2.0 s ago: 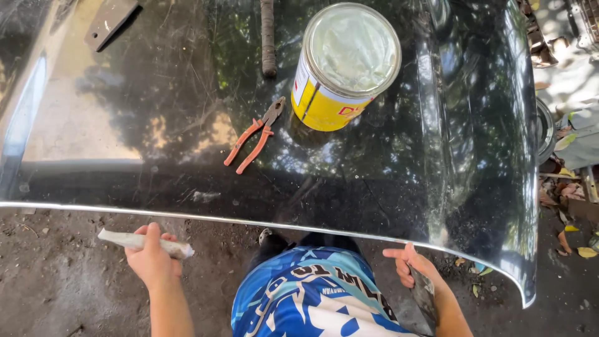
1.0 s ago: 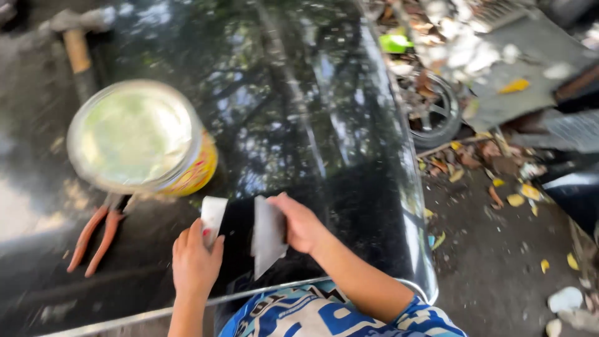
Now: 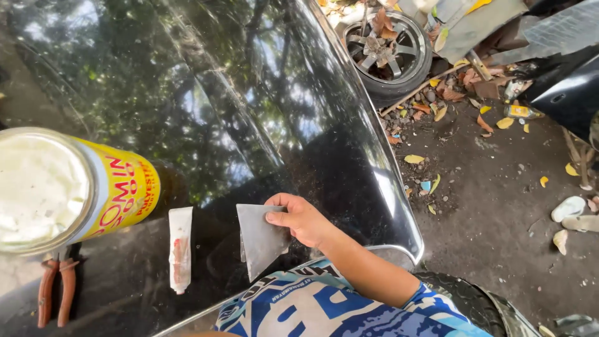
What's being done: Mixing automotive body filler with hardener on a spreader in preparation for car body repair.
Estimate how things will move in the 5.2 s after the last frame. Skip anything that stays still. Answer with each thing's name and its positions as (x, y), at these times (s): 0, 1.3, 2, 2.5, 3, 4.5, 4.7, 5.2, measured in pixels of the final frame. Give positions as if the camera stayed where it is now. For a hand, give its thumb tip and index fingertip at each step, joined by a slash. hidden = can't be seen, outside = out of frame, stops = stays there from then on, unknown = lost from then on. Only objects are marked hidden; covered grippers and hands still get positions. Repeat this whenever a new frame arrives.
yellow body filler can: (75, 190) (83, 182) outside outside outside hidden hidden hidden
round metal can lid: (33, 190) (27, 178) outside outside outside hidden hidden hidden
large tapered metal spreader: (260, 238) outside outside outside outside hidden hidden outside
left hand: (309, 319)/(320, 298) outside outside outside outside unknown
right hand: (269, 215)/(267, 210) (68, 130)/(57, 111) outside outside unknown

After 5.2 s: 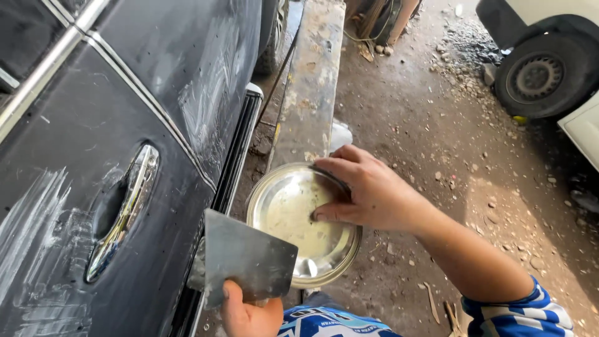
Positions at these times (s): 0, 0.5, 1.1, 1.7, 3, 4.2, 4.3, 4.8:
round metal can lid: (303, 223) (296, 211) (337, 174) (304, 148) (304, 148) hidden hidden hidden
large tapered metal spreader: (245, 260) (216, 228) (202, 251) (197, 303) outside outside outside outside
small stained metal spreader: (197, 267) (172, 240) (163, 268) (149, 318) outside outside outside outside
left hand: (271, 272)/(248, 265) (203, 259)/(213, 227) (193, 280)/(202, 247) (185, 329)/(174, 316) outside outside outside outside
right hand: (317, 220)/(314, 162) (300, 212)/(279, 153) (364, 141)/(368, 129) (327, 184)/(324, 174) outside outside outside outside

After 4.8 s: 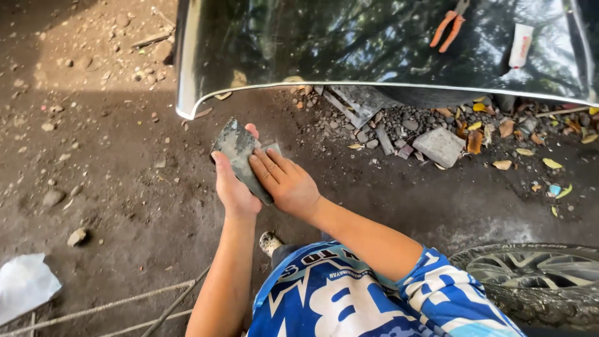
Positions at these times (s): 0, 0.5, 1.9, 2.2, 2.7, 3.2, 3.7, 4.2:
large tapered metal spreader: (265, 168) (311, 159) (378, 141) (386, 132) (387, 141) (353, 162) (362, 147) (363, 154)
small stained metal spreader: (237, 148) (304, 123) (358, 144) (355, 151) (332, 141) (338, 137) (345, 143) (342, 146)
left hand: (210, 153)/(239, 127) (280, 131)/(303, 107) (351, 137)/(353, 119) (347, 146)/(349, 133) (320, 131)/(324, 118) (337, 132)/(343, 122) (330, 129)/(343, 121) (331, 133)/(344, 125)
right hand: (266, 180)/(255, 155) (318, 166)/(322, 132) (363, 161)/(356, 146) (375, 152)/(375, 133) (378, 155)/(387, 129) (351, 169)/(351, 144) (351, 165)/(348, 142) (354, 168)/(354, 139)

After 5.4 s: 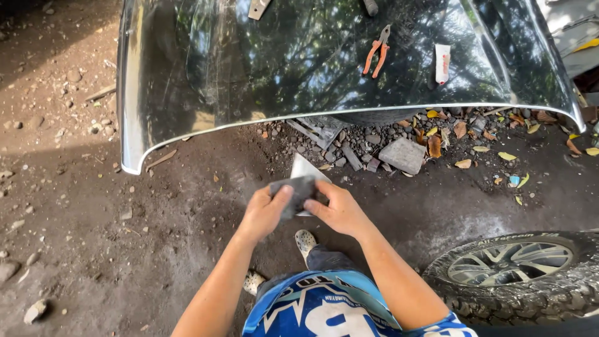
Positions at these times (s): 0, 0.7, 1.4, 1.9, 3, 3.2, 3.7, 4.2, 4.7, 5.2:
large tapered metal spreader: (307, 172) (299, 176) (328, 175) (257, 212) (207, 292) (142, 316) outside outside outside outside
small stained metal spreader: (292, 194) (305, 196) (339, 143) (306, 165) (229, 199) (199, 282) outside outside outside outside
left hand: (285, 186)/(289, 180) (282, 187)/(285, 183) (308, 200)/(298, 206) (252, 187)/(278, 175) (195, 301)/(187, 292) (168, 326)/(167, 324) outside outside outside outside
right hand: (308, 206)/(312, 194) (312, 191)/(313, 196) (351, 156)/(344, 160) (317, 178)/(317, 167) (240, 193)/(234, 191) (202, 264)/(195, 263) outside outside outside outside

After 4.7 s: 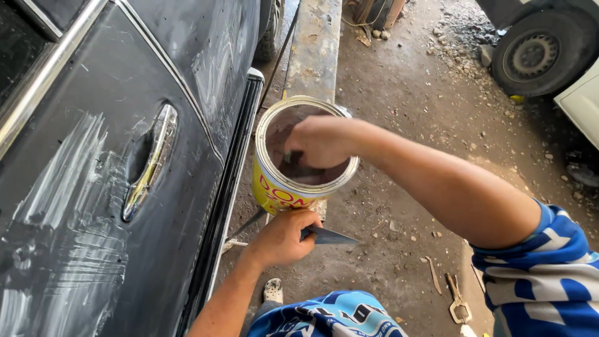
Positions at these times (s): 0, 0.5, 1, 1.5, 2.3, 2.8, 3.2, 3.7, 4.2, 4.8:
large tapered metal spreader: (329, 236) (354, 224) (379, 213) (390, 223) (390, 219) (422, 228) (392, 233) (398, 238) (323, 261) (289, 320)
small stained metal spreader: (298, 164) (348, 110) (442, 204) (425, 228) (446, 233) (439, 233) (433, 234) (425, 234) (369, 286) (361, 313)
left hand: (314, 238)/(316, 230) (341, 227)/(346, 207) (354, 195)/(369, 193) (377, 205)/(390, 202) (379, 212)/(387, 206) (401, 230)/(408, 216) (378, 222)/(385, 221) (390, 249)/(388, 233) (316, 270)/(314, 256) (262, 321)/(272, 302)
right hand: (309, 163)/(296, 160) (362, 116)/(350, 105) (461, 221)/(455, 202) (433, 264)/(428, 247) (438, 257)/(431, 235) (378, 277)/(378, 260) (432, 284)/(430, 256) (427, 264)/(427, 242) (376, 325)/(364, 307) (379, 328)/(354, 298)

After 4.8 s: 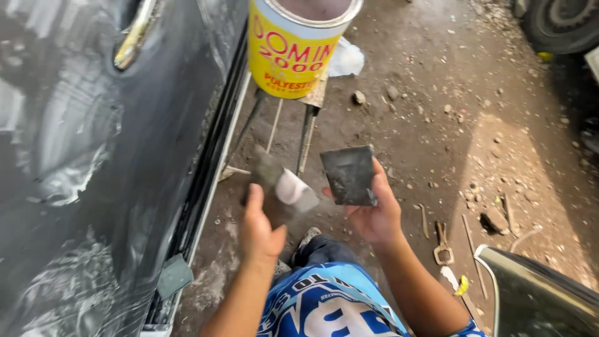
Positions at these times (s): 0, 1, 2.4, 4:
large tapered metal spreader: (281, 189) (264, 182) hidden outside
small stained metal spreader: (349, 175) (343, 142) hidden outside
left hand: (255, 185)/(265, 174) (250, 174)/(263, 162) unknown
right hand: (365, 186)/(345, 164) (341, 121)/(333, 127) (355, 3)/outside outside

